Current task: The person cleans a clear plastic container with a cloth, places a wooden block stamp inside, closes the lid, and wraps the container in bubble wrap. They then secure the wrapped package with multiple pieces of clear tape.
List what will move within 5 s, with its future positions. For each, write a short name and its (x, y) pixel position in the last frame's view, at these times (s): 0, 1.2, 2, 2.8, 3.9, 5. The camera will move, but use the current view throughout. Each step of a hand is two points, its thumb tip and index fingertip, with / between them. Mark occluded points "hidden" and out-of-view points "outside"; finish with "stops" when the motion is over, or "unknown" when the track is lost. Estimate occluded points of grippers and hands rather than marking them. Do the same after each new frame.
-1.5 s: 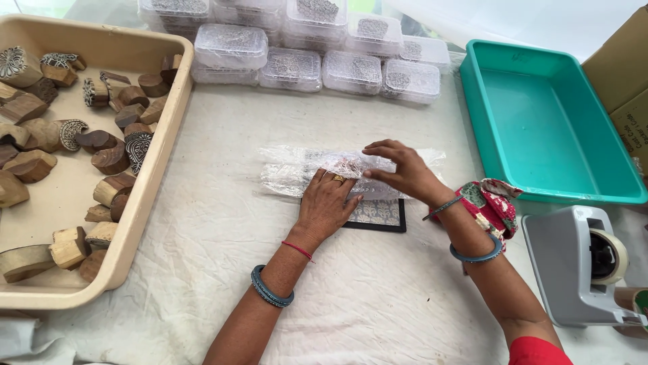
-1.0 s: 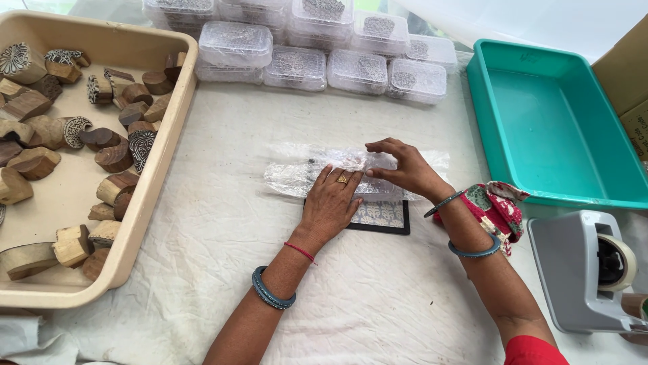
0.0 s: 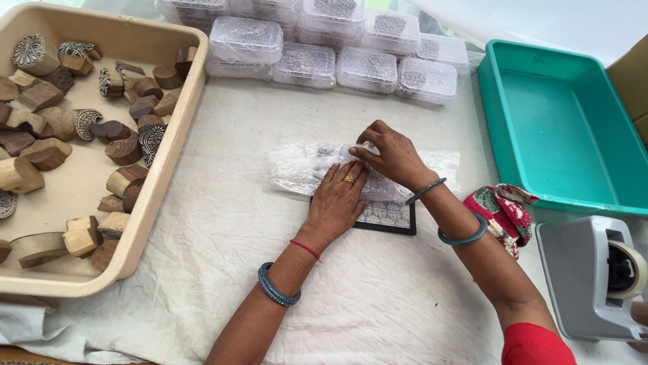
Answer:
left hand: (367, 203)/(366, 166) (371, 204)/(364, 167) (379, 204)/(372, 160) (372, 199)/(357, 167) (373, 192)/(362, 165) (352, 193)/(339, 176)
right hand: (353, 151)/(363, 145) (353, 159)/(353, 148) (394, 166)/(391, 160) (408, 186)/(393, 172) (376, 167)/(370, 159) (391, 200)/(384, 182)

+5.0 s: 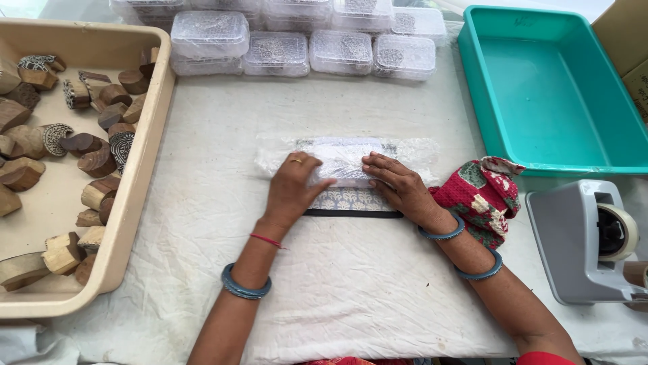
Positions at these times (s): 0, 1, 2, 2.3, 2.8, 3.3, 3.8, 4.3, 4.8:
left hand: (331, 182)/(315, 167) (307, 152)/(320, 125) (303, 153)/(310, 157) (293, 168)/(300, 170) (345, 187)/(345, 157) (343, 189)/(343, 162) (342, 189)/(341, 161) (342, 192)/(343, 154) (343, 193)/(339, 151)
right hand: (371, 185)/(361, 168) (373, 187)/(364, 170) (373, 185)/(364, 169) (372, 186)/(364, 169) (377, 185)/(367, 168) (409, 180)/(405, 165) (385, 170)/(380, 153) (393, 171)/(392, 155) (408, 149)/(405, 152)

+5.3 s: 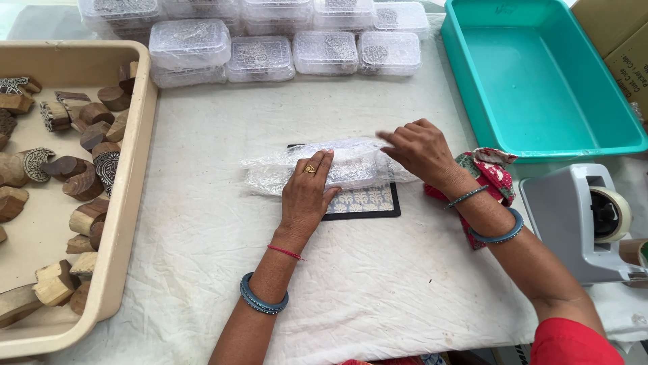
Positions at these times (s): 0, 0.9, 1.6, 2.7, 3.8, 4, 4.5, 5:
left hand: (338, 194)/(331, 152) (337, 193)/(333, 162) (338, 192)/(333, 161) (325, 190)/(306, 150) (332, 189)/(324, 166) (331, 186)/(323, 166) (329, 180)/(324, 162) (329, 185)/(326, 168)
right hand: (381, 151)/(385, 135) (421, 164)/(417, 136) (418, 157)/(415, 152) (349, 189)/(343, 161) (357, 189)/(352, 161) (356, 187)/(355, 161) (364, 192)/(361, 162) (428, 226)/(427, 205)

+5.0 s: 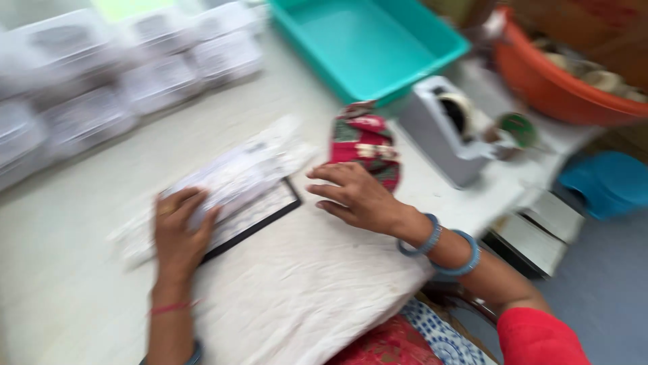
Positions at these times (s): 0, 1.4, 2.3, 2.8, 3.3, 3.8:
piece of clear tape: hidden (507, 156) (516, 166) (219, 182) (218, 184) (225, 187)
right hand: (326, 203)/(315, 184) (517, 158)/(516, 162) (514, 167)/(519, 173) (218, 180)/(236, 185) (218, 179)/(232, 178) (222, 182)/(233, 172)

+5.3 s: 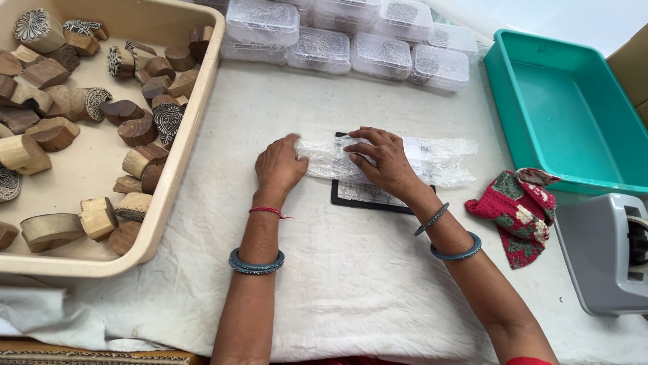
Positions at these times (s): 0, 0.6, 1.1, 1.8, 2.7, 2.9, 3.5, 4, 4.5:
bubble wrap sheet: (385, 160) (390, 159) (402, 158) (422, 159) (413, 160) (411, 161) (404, 163) stops
left hand: (305, 160)/(298, 138) (330, 143)/(300, 137) (334, 137)/(335, 121) (380, 136)/(384, 112) (387, 178)/(367, 125) (390, 178)/(375, 134) (388, 178)/(376, 137) (389, 181)/(378, 138) (386, 177)/(381, 149)
right hand: (352, 159)/(346, 153) (346, 166)/(347, 162) (352, 165)/(355, 152) (362, 158)/(374, 122) (389, 142)/(386, 138) (388, 143)/(383, 136) (394, 146)/(409, 134) (394, 158)/(399, 158) (424, 154)/(419, 144)

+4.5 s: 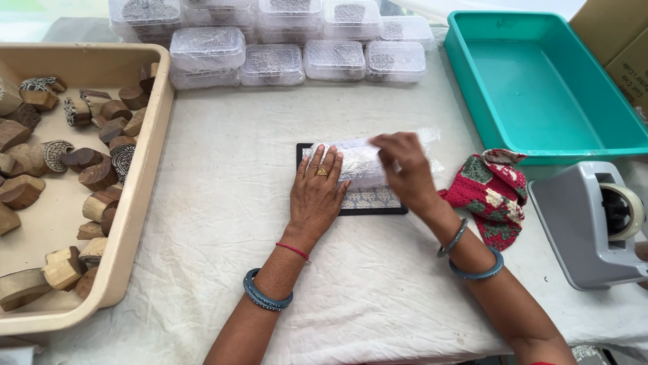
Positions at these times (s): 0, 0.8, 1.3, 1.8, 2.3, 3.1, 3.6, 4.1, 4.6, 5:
right hand: (380, 153)/(373, 143) (373, 166)/(369, 160) (400, 139)/(399, 127) (388, 154)/(385, 145) (395, 177)/(394, 170) (385, 168)/(377, 133) (386, 166)/(384, 158) (384, 159)/(385, 155) (383, 162)/(410, 141) (390, 154)/(407, 138)

